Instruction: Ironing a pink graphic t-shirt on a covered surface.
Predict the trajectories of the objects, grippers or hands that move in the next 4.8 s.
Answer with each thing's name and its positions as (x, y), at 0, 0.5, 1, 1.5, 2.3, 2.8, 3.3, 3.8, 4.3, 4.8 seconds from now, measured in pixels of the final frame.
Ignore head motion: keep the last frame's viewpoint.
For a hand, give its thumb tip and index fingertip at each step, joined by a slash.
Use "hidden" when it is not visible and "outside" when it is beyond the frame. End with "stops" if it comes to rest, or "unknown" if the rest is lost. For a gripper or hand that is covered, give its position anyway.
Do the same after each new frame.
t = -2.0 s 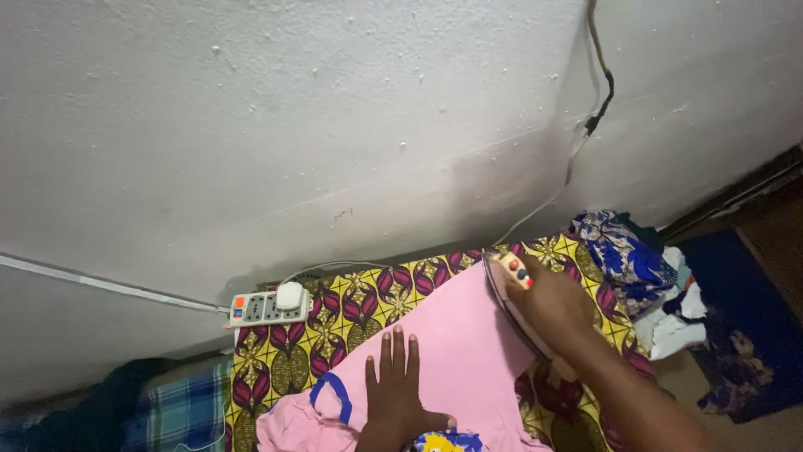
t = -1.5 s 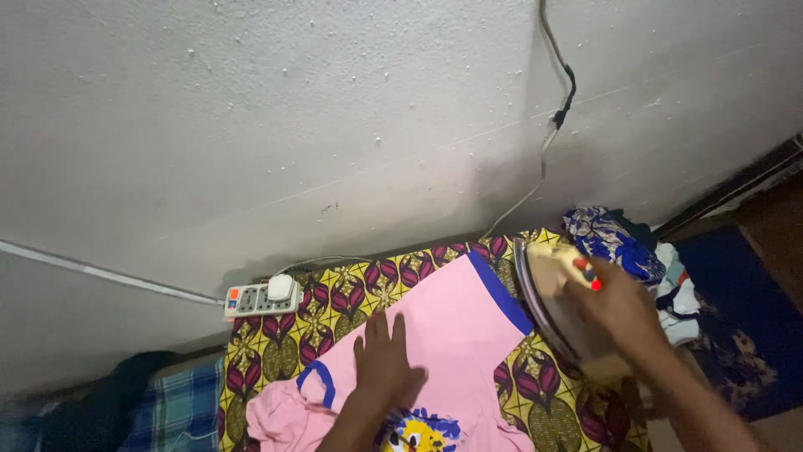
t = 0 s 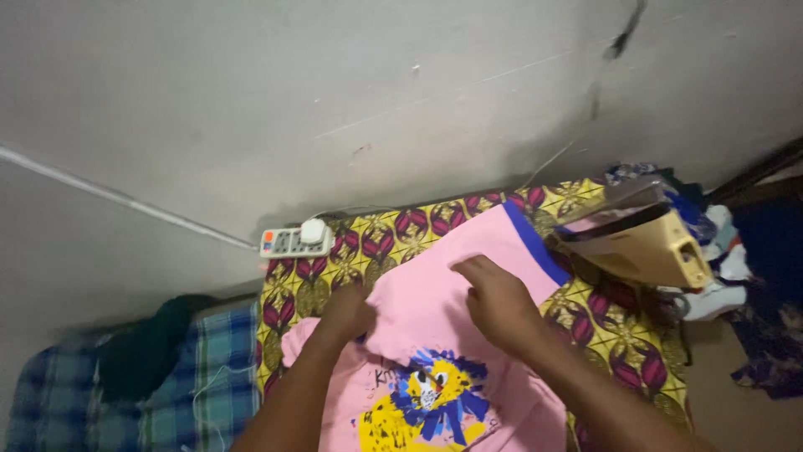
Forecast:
cream clothes iron: (634, 245) (634, 245) (634, 245) (634, 245) (634, 245) (634, 245) (597, 263) (549, 217) (354, 318) (323, 301)
pink lion-print t-shirt: (433, 370) (438, 363) (439, 363) (454, 352) (441, 365) (453, 362) (456, 370) (468, 362) (469, 370) (462, 372)
left hand: (370, 313)/(366, 298) (340, 317)/(338, 301) (303, 315)/(289, 303) (339, 378)/(335, 387) (312, 381)/(310, 395) (308, 387)/(302, 397) (296, 330)/(278, 320) (299, 310)/(295, 295) (309, 307)/(309, 299) (312, 303)/(310, 307)
right hand: (474, 291)/(453, 263) (470, 267)/(485, 255) (504, 279)/(510, 264) (544, 382)/(554, 383) (593, 363)/(598, 366) (649, 353)/(664, 354) (632, 286)/(648, 249) (610, 212)/(614, 163) (382, 313)/(389, 284) (348, 296)/(356, 276)

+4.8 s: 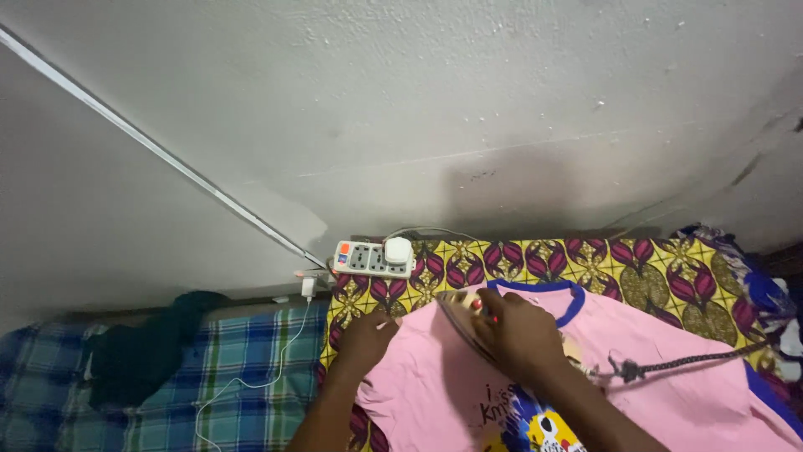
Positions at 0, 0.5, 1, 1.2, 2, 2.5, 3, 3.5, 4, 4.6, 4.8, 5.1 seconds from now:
cream clothes iron: (496, 333) (479, 332) (492, 344) (482, 343) (427, 360) (446, 383) (437, 409) (441, 349) (425, 419) (470, 358) (440, 392) (441, 409)
pink lion-print t-shirt: (546, 414) (542, 418) (556, 422) (562, 428) (557, 400) (572, 400) (560, 406) (547, 403) (556, 408) stops
left hand: (400, 324)/(391, 328) (399, 321)/(392, 323) (402, 318)/(394, 322) (403, 318)/(395, 320) (402, 320)/(397, 322) (404, 334)/(385, 330) (373, 334)/(362, 349) (363, 367)/(347, 373) (390, 401)/(387, 410) (412, 420)/(404, 437) (399, 420)/(393, 431) (387, 396)/(377, 411)
right hand: (477, 325)/(479, 303) (468, 331)/(472, 306) (485, 325)/(490, 295) (480, 301)/(497, 275) (428, 321)/(443, 310) (439, 338)/(457, 319) (426, 371)/(447, 343) (428, 299)/(442, 289) (418, 388)/(438, 362) (455, 315)/(467, 290) (428, 350)/(452, 328) (428, 373)/(451, 350)

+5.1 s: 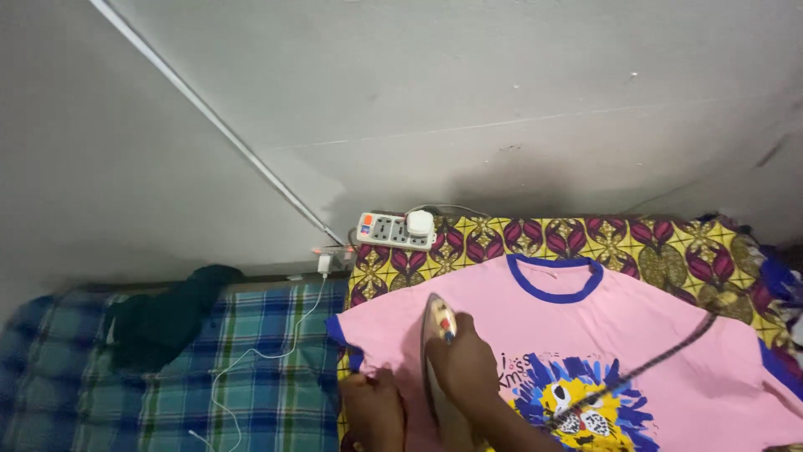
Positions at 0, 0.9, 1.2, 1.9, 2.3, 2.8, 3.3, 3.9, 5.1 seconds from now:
cream clothes iron: (448, 367) (629, 326) (585, 333) (625, 311) (656, 340) (735, 306) (756, 218) (758, 253) (790, 256)
pink lion-print t-shirt: (567, 387) (567, 387) (567, 387) (567, 387) (567, 387) (567, 387) (567, 387) (555, 388) (584, 431)
left hand: (390, 366)/(379, 380) (438, 389)/(413, 325) (435, 396)/(407, 330) (543, 359)/(506, 271) (539, 359)/(502, 273) (535, 357)/(501, 271) (532, 356)/(500, 270) (473, 309)/(459, 277) (430, 316)/(426, 313)
right hand: (433, 340)/(456, 322) (620, 330)/(594, 289) (570, 328)/(557, 293) (587, 295)/(592, 269) (619, 336)/(610, 307) (699, 291)/(706, 257) (770, 253)/(770, 213) (777, 291)/(777, 252) (673, 332)/(672, 322)

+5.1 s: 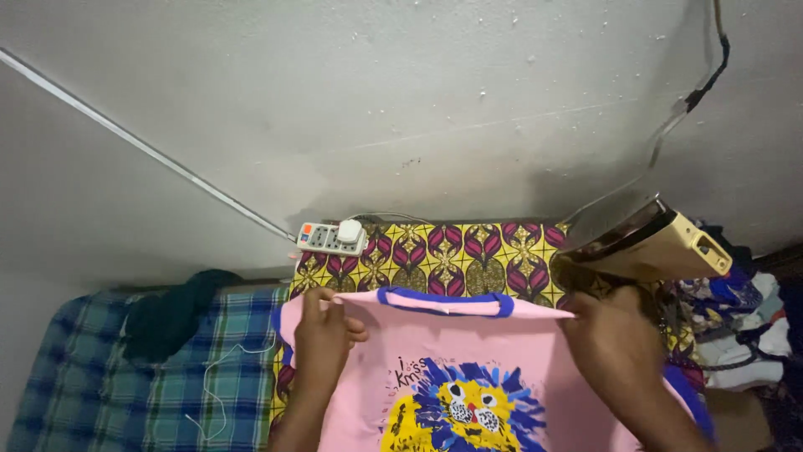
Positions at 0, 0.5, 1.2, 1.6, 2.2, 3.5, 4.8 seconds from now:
cream clothes iron: (652, 247) (652, 247) (652, 247) (652, 247) (652, 247) (652, 247) (578, 451)
pink lion-print t-shirt: (458, 402) (441, 332) (457, 318) (442, 316) (434, 331) (447, 341) (447, 341)
left hand: (337, 297)/(339, 296) (299, 186)/(298, 181) (353, 353)/(345, 351) (319, 352)/(316, 357) (354, 352)/(339, 332) (618, 378)/(610, 343) (470, 447)/(469, 432)
right hand: (565, 317)/(571, 308) (571, 200)/(572, 199) (592, 400)/(604, 389) (600, 398)/(615, 391) (579, 418)/(584, 414) (738, 326)/(775, 314) (574, 417)/(594, 386)

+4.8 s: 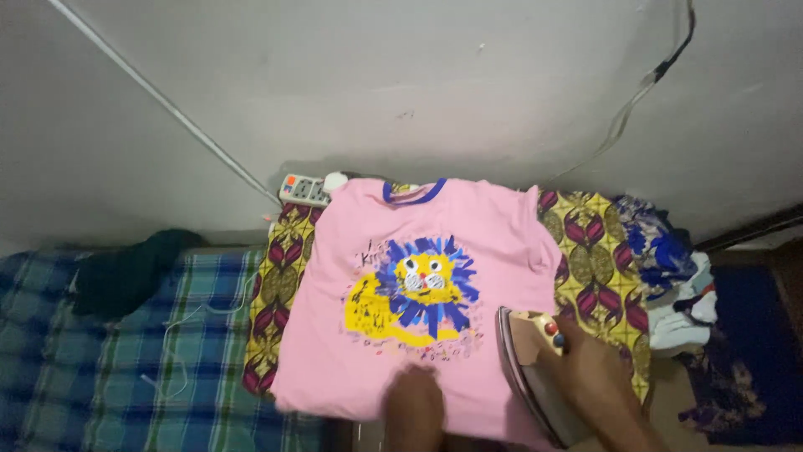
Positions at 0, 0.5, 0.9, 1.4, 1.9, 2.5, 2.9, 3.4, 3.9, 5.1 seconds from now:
cream clothes iron: (542, 370) (534, 304) (573, 369) (544, 294) (562, 372) (479, 372) (474, 379) (375, 360) (366, 360) hidden
pink lion-print t-shirt: (417, 299) (417, 299) (417, 299) (417, 299) (417, 299) (417, 299) (437, 281) stops
left hand: (443, 385)/(442, 374) (420, 365)/(391, 300) (420, 363)/(389, 298) (417, 365)/(387, 300) (326, 310)/(304, 297) (309, 310)/(300, 319) (301, 326)/(304, 330) (299, 325)/(305, 330) (303, 326)/(303, 327) (319, 242)/(332, 245)
right hand: (540, 342)/(558, 319) (523, 272)/(545, 249) (550, 337)/(564, 305) (529, 261)/(543, 242) (548, 372)/(534, 332) (472, 390)/(435, 352) (453, 389)/(426, 358) (337, 376)/(333, 349) (325, 362)/(329, 337) unknown

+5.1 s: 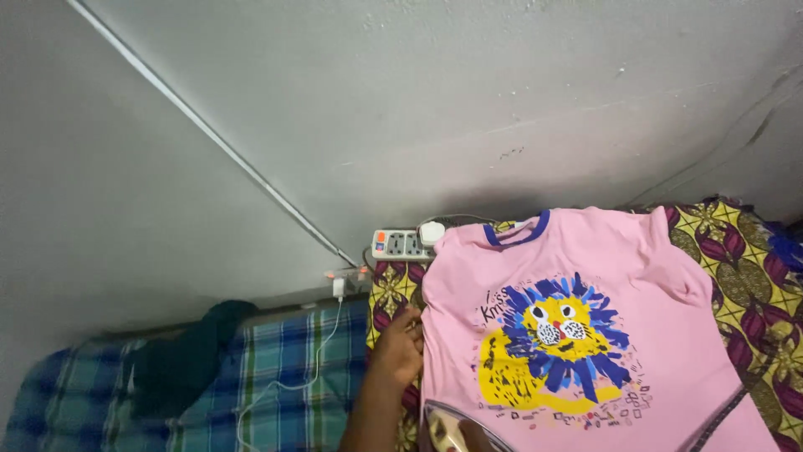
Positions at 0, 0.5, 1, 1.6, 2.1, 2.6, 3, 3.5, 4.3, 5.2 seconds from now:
cream clothes iron: hidden (463, 410) (456, 387) (448, 392) (453, 370) (431, 428) (440, 383) (473, 418) outside outside
pink lion-print t-shirt: (558, 345) (552, 349) (557, 349) (561, 344) (564, 362) (555, 357) (561, 340) (564, 352) stops
left hand: (411, 314)/(421, 314) (408, 312)/(402, 294) (409, 318)/(408, 318) (457, 269)/(460, 266) (406, 314)/(398, 317) (410, 320)/(403, 322) (412, 306)/(407, 310) (417, 338)/(408, 341) (408, 416)/(405, 416) outside/(575, 394)

